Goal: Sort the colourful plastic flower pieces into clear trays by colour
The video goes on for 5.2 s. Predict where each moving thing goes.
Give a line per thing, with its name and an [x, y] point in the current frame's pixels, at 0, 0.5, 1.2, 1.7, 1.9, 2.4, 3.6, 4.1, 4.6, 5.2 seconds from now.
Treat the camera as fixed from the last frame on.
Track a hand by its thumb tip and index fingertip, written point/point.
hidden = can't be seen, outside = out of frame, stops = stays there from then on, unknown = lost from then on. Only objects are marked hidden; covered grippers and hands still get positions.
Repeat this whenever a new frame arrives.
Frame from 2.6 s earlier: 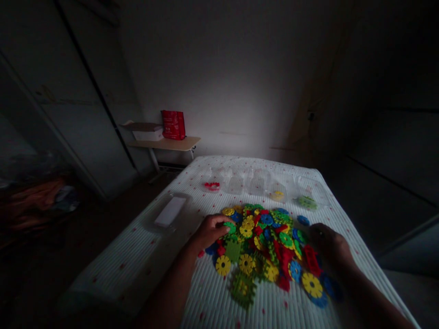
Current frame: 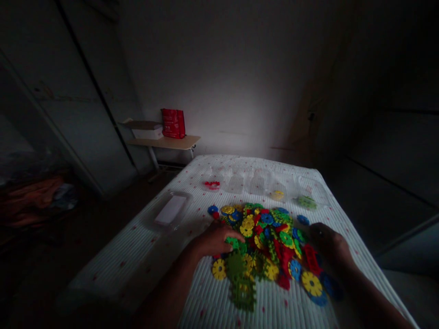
green flower pieces: [233, 243] [234, 245] [234, 244] [226, 205] [232, 183] [236, 186] stops
blue flower piece: [303, 220] [303, 220] [303, 220] [303, 220] [303, 220] [303, 220] [303, 220] [303, 220] [303, 220] [299, 212]
left hand: [229, 250]/[244, 244] [228, 248]/[249, 246] [229, 241]/[238, 244] [228, 200]/[228, 198] [230, 181]/[231, 179] [232, 181]/[233, 176] [239, 300]/[239, 244] [239, 256]/[244, 226] [217, 225]/[219, 214] [212, 221]/[213, 216]
right hand: [311, 236]/[309, 236] [313, 236]/[309, 235] [312, 233]/[309, 234] [312, 233]/[309, 234] [311, 232]/[309, 235] [314, 235]/[310, 235] [312, 236]/[308, 234] [313, 232]/[309, 234] [311, 222]/[307, 218] [300, 214]/[298, 215]

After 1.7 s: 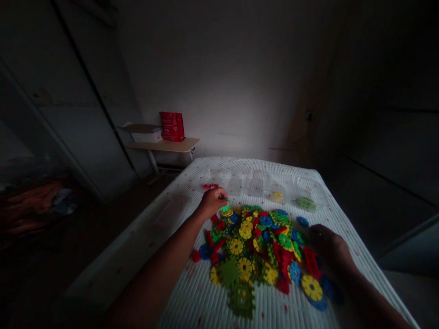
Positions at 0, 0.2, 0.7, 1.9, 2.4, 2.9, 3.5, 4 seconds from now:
green flower pieces: [224, 207] [230, 186] [235, 188] stops
blue flower piece: [303, 221] [303, 221] [303, 221] [303, 221] [303, 221] [303, 221] [298, 214] [284, 208]
left hand: [227, 203]/[227, 200] [229, 183]/[229, 182] [231, 183]/[231, 179] [238, 305]/[238, 248] [238, 259]/[242, 229] [215, 228]/[217, 218] [210, 224]/[211, 219] [212, 225]/[212, 221]
right hand: [311, 235]/[309, 236] [310, 234]/[308, 237] [313, 236]/[309, 237] [312, 238]/[308, 236] [312, 234]/[309, 236] [310, 224]/[307, 219] [299, 216]/[297, 216] [281, 210]/[282, 207]

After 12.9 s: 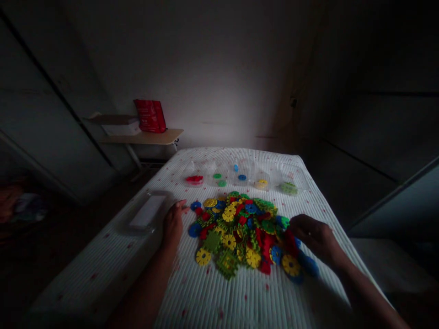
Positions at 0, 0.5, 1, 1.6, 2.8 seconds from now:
right hand: [293, 228]/[292, 230] [255, 247]/[248, 229] [261, 239]/[254, 219] [258, 245]/[246, 225] unknown

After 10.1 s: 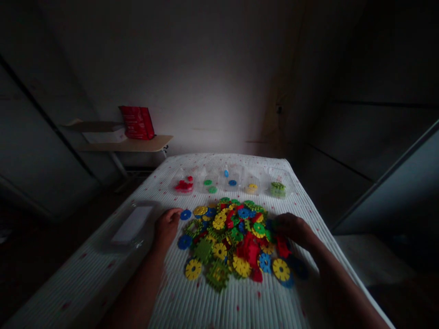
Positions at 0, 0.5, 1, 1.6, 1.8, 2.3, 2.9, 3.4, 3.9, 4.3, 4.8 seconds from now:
right hand: [277, 227]/[275, 221] [277, 228]/[276, 224] [277, 228]/[276, 224] [277, 228]/[275, 224] [277, 228]/[275, 222] [278, 226]/[277, 221] [278, 226]/[276, 222] [277, 223]/[277, 222] [277, 222]/[276, 222] [278, 221]/[278, 221] [291, 278]/[280, 266]

